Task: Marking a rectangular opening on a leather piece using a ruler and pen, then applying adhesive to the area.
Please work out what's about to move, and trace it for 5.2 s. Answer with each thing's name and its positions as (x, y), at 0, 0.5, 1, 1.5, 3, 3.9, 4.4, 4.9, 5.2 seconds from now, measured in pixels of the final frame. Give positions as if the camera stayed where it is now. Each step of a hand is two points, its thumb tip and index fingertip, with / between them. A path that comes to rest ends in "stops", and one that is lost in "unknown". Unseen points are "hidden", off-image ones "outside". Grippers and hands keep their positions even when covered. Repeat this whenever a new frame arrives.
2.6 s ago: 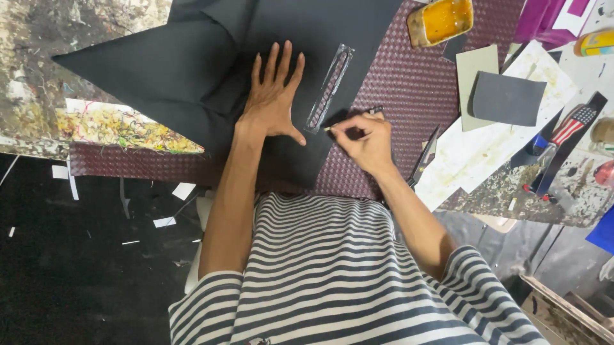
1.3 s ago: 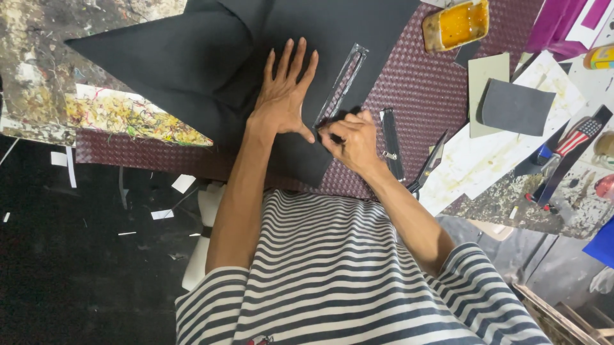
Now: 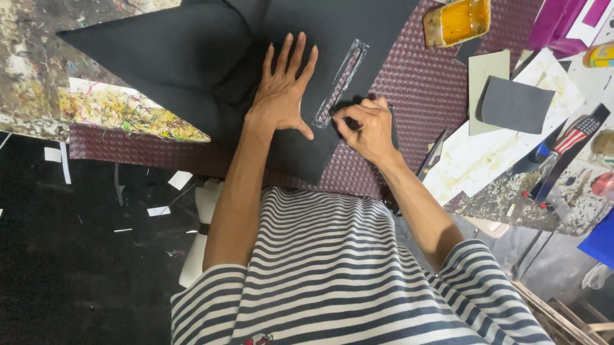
black leather piece with rectangular slot: (261, 65) (261, 65) (278, 76) (278, 72) outside (335, 137) (334, 135) (336, 116) (333, 117)
small glue applicator stick: (332, 117) (326, 132) (474, 20) (475, 36) (487, 82) (503, 40) (480, 27) (432, 62) (363, 80)
left hand: (310, 141)/(317, 48) (310, 141)/(317, 48) (336, 33)/outside outside unknown
right hand: (337, 113)/(337, 120) (332, 127)/(333, 131) (481, 26)/(478, 21) (481, 37)/(484, 35) (492, 86)/(498, 85) (509, 43)/(517, 43) (487, 26)/(491, 26) (438, 63)/(450, 57) (370, 80)/(387, 75)

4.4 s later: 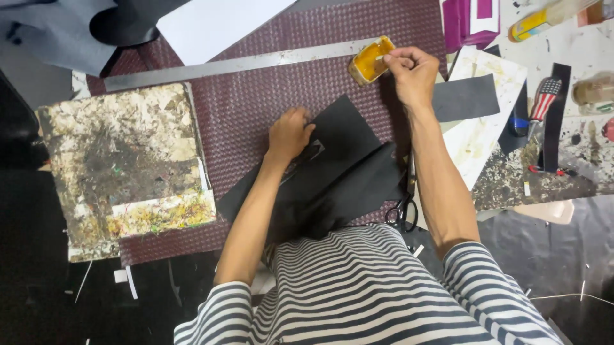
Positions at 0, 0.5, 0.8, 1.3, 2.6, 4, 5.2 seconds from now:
black leather piece with rectangular slot: (321, 177) (314, 162) (307, 163) stops
small glue applicator stick: (382, 58) (357, 95) (313, 128) (306, 128) (304, 120) (308, 122) (329, 94)
left hand: (312, 127)/(304, 120) (282, 108)/(272, 98) (270, 173)/(264, 163) (264, 194)/(260, 185) stops
right hand: (387, 55)/(389, 54) (361, 95)/(369, 86) (318, 126)/(330, 118) (310, 129)/(320, 120) (306, 119)/(316, 112) (311, 123)/(320, 113) (340, 94)/(349, 92)

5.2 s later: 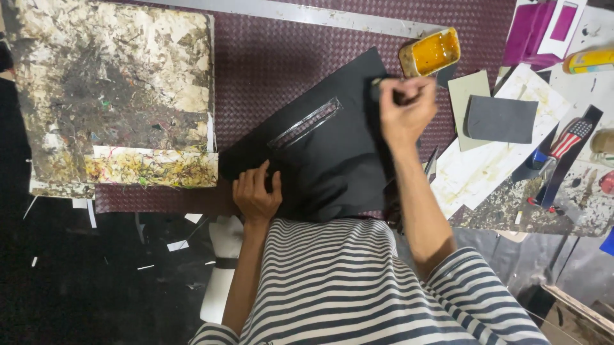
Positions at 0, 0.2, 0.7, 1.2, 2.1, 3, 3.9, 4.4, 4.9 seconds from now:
small glue applicator stick: (378, 83) (433, 48) (440, 77) (328, 120) (351, 101) (439, 42) (303, 137) (299, 141) (293, 139)
right hand: (389, 86)/(402, 88) (445, 45)/(461, 42) (451, 80)/(462, 83) (332, 121)/(348, 118) (366, 100)/(378, 104) (444, 46)/(452, 39) (308, 137)/(324, 135) (302, 143)/(313, 142) (297, 143)/(311, 142)

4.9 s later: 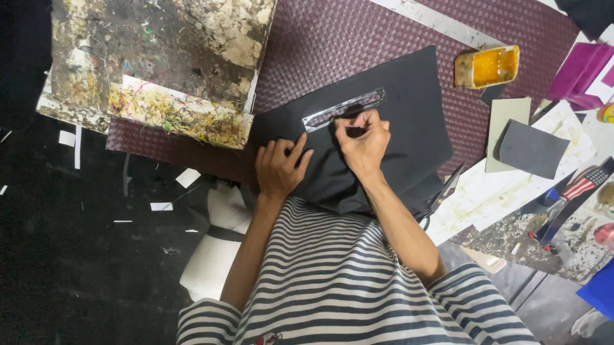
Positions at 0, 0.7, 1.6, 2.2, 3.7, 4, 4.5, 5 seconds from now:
small glue applicator stick: (335, 120) (356, 112) (517, 74) (321, 128) (313, 126) (311, 124) (309, 121) (307, 116)
right hand: (337, 125)/(353, 127) (361, 117)/(375, 120) (518, 76)/(533, 79) (325, 133)/(338, 126) (315, 131)/(326, 126) (314, 128)/(324, 124) (311, 127)/(321, 122) (310, 119)/(320, 111)

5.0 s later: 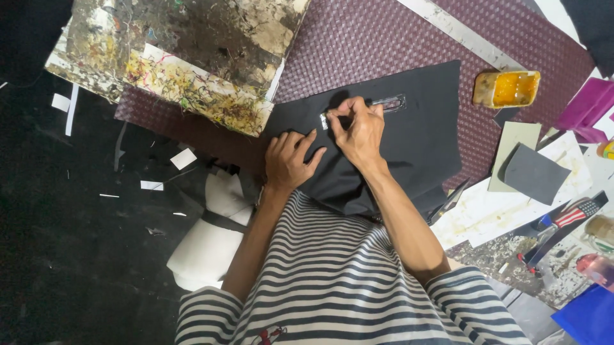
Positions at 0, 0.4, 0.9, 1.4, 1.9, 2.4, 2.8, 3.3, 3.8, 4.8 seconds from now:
small glue applicator stick: (327, 114) (328, 117) (332, 120) (349, 125) (342, 126) (365, 113) (383, 116) (363, 121) (374, 107) (403, 101)
right hand: (330, 118)/(341, 111) (329, 122)/(341, 116) (330, 123)/(345, 122) (350, 129)/(365, 125) (344, 130)/(359, 124) (371, 117)/(387, 115) (390, 120)/(411, 120) (367, 125)/(380, 125) (378, 113)/(396, 110) (413, 103)/(424, 107)

